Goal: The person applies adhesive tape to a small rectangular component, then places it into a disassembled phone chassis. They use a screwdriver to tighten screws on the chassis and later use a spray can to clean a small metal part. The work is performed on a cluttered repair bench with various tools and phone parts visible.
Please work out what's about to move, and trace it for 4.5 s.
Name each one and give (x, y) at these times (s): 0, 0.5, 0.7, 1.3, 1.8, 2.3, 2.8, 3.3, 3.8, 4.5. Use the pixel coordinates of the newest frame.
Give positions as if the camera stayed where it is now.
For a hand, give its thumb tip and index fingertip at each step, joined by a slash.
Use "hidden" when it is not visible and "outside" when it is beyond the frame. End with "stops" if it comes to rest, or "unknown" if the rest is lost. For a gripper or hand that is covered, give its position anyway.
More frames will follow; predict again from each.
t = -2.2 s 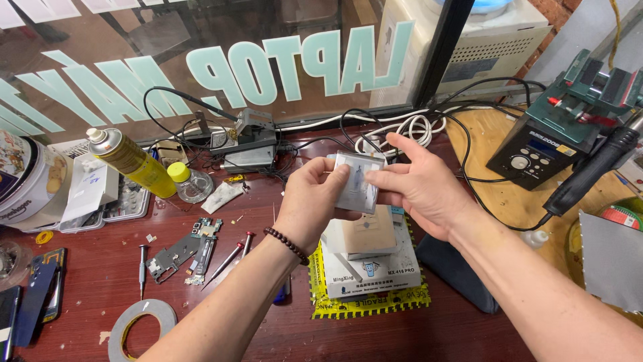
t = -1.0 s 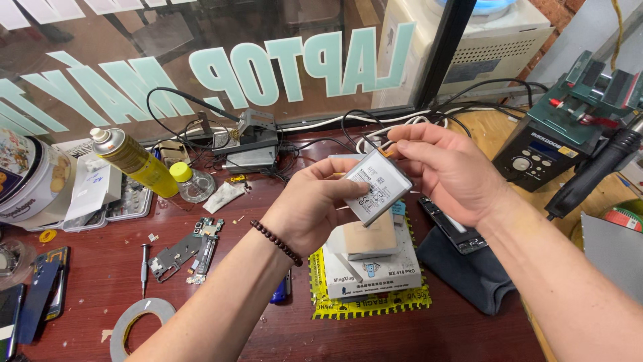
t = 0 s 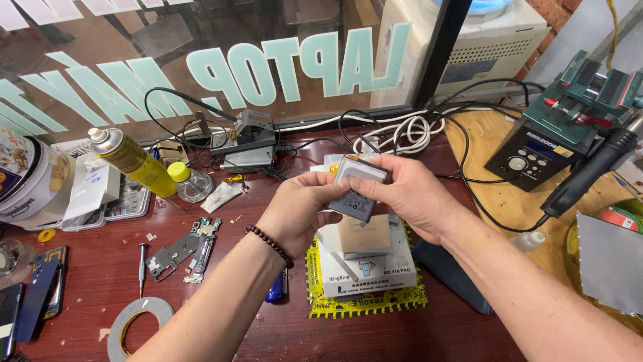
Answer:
silver phone battery: (357, 188) (374, 186) (361, 180) (348, 168) (351, 159) (345, 159) (335, 159) (343, 172) (352, 171) (355, 184)
left hand: (345, 183)/(342, 187) (355, 180)/(355, 189) (349, 176)/(351, 183) (339, 164)/(337, 182) (349, 172)/(340, 178) (339, 170)/(340, 180) (336, 158)/(357, 163) (347, 173)/(353, 172) (353, 180)/(359, 167) (360, 191)/(367, 176)
right hand: (356, 183)/(350, 171) (381, 164)/(369, 165) (369, 166)/(368, 159) (366, 164)/(352, 176) (371, 173)/(365, 174) (368, 179)/(366, 175) (343, 196)/(350, 179) (365, 172)/(354, 174) (370, 172)/(363, 168) (366, 175)/(361, 181)

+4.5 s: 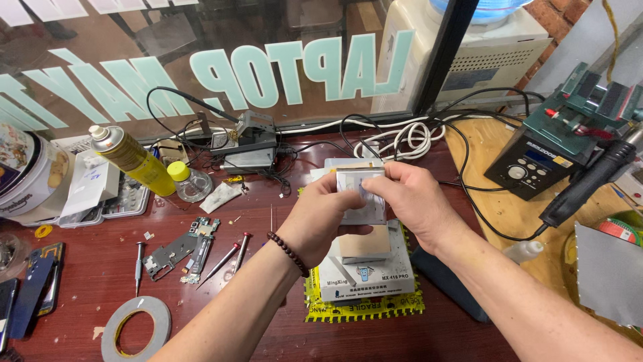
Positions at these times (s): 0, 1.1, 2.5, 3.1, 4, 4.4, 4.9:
silver phone battery: (361, 195) (104, 260) (105, 267) stops
black phone chassis: (457, 227) (457, 227) (442, 190) (366, 184) (356, 179) (355, 183) (352, 197)
left hand: (361, 199)/(369, 184) (138, 261)/(103, 267) (355, 199)/(357, 205) (344, 187)/(359, 184) (343, 186)/(353, 167) (333, 189)/(333, 168) (329, 200)/(330, 188)
right hand: (368, 182)/(363, 189) (281, 200)/(279, 191) (433, 213)/(458, 171) (395, 174)/(384, 161) (385, 181)/(376, 174) (385, 180)/(380, 173) (377, 195)/(375, 183)

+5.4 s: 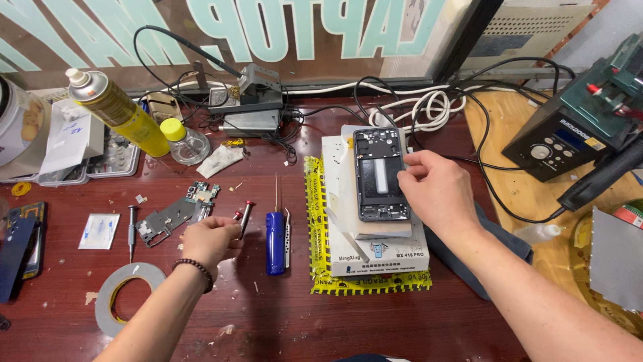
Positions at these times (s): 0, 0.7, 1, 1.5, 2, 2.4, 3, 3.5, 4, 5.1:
metal tweezers: (287, 237) (294, 217) (297, 208) (371, 178) (413, 178) (404, 174) (426, 175) (446, 274) (438, 276) (411, 156)
left hand: (238, 227)/(238, 226) (289, 216)/(286, 211) (293, 179)/(288, 179) (362, 179)/(361, 186) (360, 186)/(360, 188) (359, 186)/(355, 184) (358, 190)/(349, 185) (362, 196)/(351, 190) (362, 196)/(351, 190) (359, 192)/(343, 192)
right hand: (403, 175)/(406, 162) (430, 184)/(427, 178) (427, 179)/(423, 174) (373, 192)/(364, 175) (398, 190)/(405, 179) (403, 185)/(404, 180) (417, 185)/(413, 193) (437, 243)/(424, 248) (443, 249)/(431, 247) (416, 162)/(404, 165)

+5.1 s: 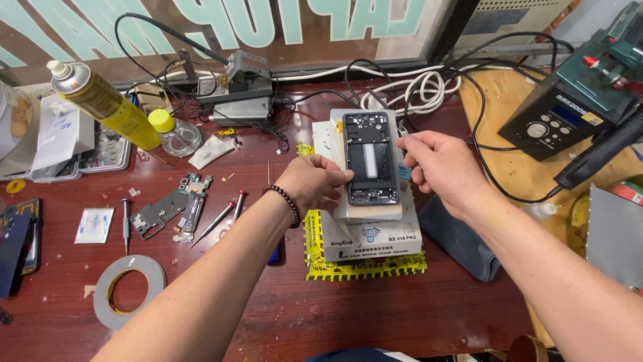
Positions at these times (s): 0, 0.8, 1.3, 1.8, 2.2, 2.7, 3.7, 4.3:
black phone chassis: (370, 159) (370, 162) (369, 164) (369, 164) (369, 163) (370, 163) (368, 163) (337, 130)
metal tweezers: (404, 137) (392, 125) (391, 125) (391, 123) (405, 119) (409, 146) (390, 99) (400, 127)
left hand: (352, 175)/(335, 176) (351, 183)/(351, 140) (350, 185)/(352, 140) (351, 185)/(354, 140) (351, 182)/(344, 145) (356, 170)/(326, 149) (348, 129)/(350, 115) (299, 116)/(304, 114)
right hand: (408, 142)/(397, 147) (401, 135)/(395, 127) (393, 136)/(386, 122) (388, 132)/(382, 118) (391, 132)/(395, 142) (388, 157)/(396, 161) (377, 122)/(378, 113) (401, 131)/(396, 141)

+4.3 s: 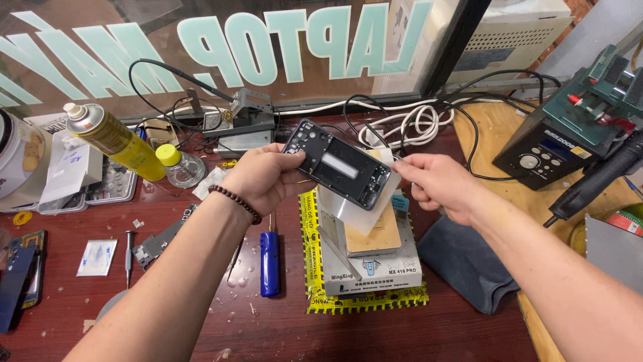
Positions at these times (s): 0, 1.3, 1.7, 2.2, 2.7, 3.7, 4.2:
black phone chassis: (338, 164) (346, 167) (344, 152) (327, 152) (337, 159) (316, 142) (326, 165)
metal tweezers: (398, 161) (409, 167) (415, 179) (384, 140) (373, 149) (380, 167) (381, 183)
left hand: (301, 152)/(305, 150) (323, 169)/(318, 159) (309, 136)/(321, 144) (341, 151)/(356, 148) (333, 150)/(354, 148) (349, 157)/(357, 155) (355, 174)/(364, 175)
right hand: (399, 165)/(394, 174) (397, 166)/(392, 166) (397, 161)/(399, 159) (396, 149)/(380, 143) (384, 157)/(363, 139) (387, 175)/(378, 154) (390, 189)/(380, 175)

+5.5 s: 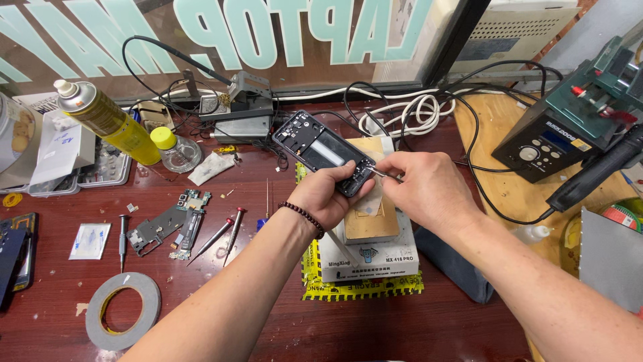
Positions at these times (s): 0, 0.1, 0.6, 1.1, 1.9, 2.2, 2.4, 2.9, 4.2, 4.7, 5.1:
black phone chassis: (325, 153) (324, 153) (324, 153) (327, 153) (358, 181) (371, 200) (363, 187) (360, 155) (315, 153) (360, 175) (362, 179)
metal tweezers: (386, 175) (385, 175) (384, 175) (388, 161) (414, 138) (414, 138) (414, 137) (437, 132) (392, 174) (402, 150) (393, 150)
translucent plastic sheet: (367, 188) (366, 188) (367, 188) (368, 187) (358, 176) (365, 184) (366, 183) (367, 182) (374, 190) stops
left hand: (350, 162)/(359, 162) (350, 162)/(358, 162) (350, 162)/(358, 162) (353, 163)/(359, 163) (372, 207)/(376, 202) (378, 227)/(383, 219) (373, 215)/(379, 207) (371, 189)/(376, 178) (331, 173)/(330, 164) (378, 195)/(357, 169) (368, 195)/(334, 166)
right hand: (385, 178)/(379, 167) (385, 179)/(380, 168) (383, 178)/(379, 169) (394, 167)/(388, 154) (421, 146)/(416, 133) (419, 146)/(415, 134) (417, 144)/(414, 132) (444, 141)/(439, 127) (394, 184)/(392, 174) (405, 159)/(403, 151) (394, 161)/(391, 150)

